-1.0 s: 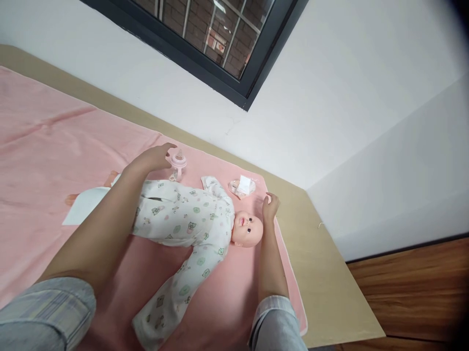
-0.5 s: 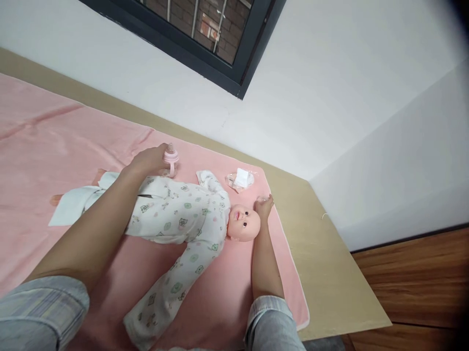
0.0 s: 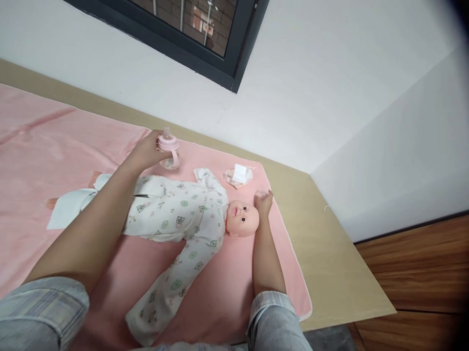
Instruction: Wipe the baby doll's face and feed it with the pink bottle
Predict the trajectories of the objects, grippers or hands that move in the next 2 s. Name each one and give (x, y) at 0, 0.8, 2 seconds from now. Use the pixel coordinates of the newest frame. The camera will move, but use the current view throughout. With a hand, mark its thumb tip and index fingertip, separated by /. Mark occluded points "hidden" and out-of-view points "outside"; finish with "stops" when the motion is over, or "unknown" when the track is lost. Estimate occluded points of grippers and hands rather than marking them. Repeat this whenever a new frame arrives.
pink baby bottle: (169, 149) (222, 180) (267, 193)
clear bottle cap: (262, 197) (244, 175) (277, 186)
left hand: (173, 153)/(167, 135) (221, 188)/(228, 171) (237, 266)/(245, 273)
right hand: (257, 196)/(270, 190) (230, 185)/(245, 162) (267, 189)/(287, 176)

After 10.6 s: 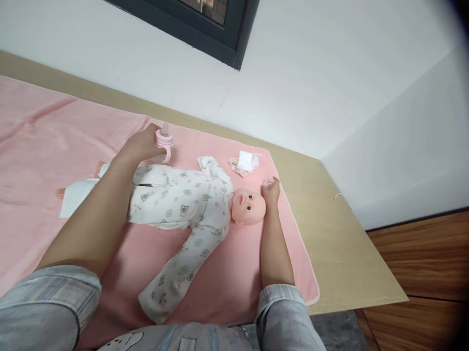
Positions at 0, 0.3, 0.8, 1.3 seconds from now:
pink baby bottle: (164, 142) (163, 146) (164, 149) (165, 153)
right hand: (263, 185)/(273, 177) (270, 180)/(278, 177) (282, 190)/(288, 181) (282, 188)/(289, 184)

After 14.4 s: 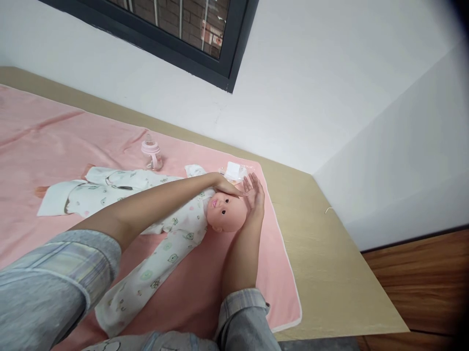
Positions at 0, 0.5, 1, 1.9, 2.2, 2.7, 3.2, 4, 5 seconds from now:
white folded wipe: (233, 171) (233, 171) (233, 171) (228, 183) (218, 184) (210, 203) (210, 205) (211, 203) (215, 204)
right hand: (257, 180)/(253, 174) (245, 182)/(241, 179) (246, 182)/(240, 179) (255, 184)/(239, 180) (260, 185)/(243, 179) (253, 184)/(242, 180) (233, 186)/(227, 186) stops

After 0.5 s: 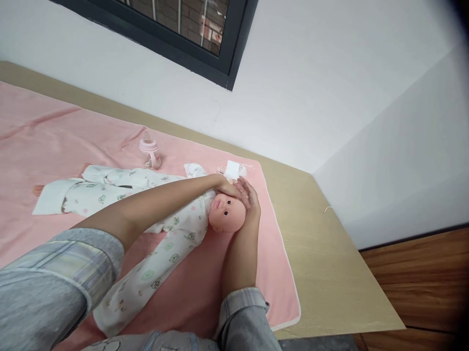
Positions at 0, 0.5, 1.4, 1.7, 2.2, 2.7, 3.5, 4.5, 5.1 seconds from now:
white folded wipe: (232, 169) (232, 169) (228, 182) (218, 183) (210, 202) (210, 204) (211, 202) (215, 203) (218, 205)
right hand: (245, 181)/(240, 178) (246, 181)/(240, 178) (256, 183)/(240, 179) (260, 184)/(244, 178) (253, 183)/(242, 179) (233, 185)/(227, 185) stops

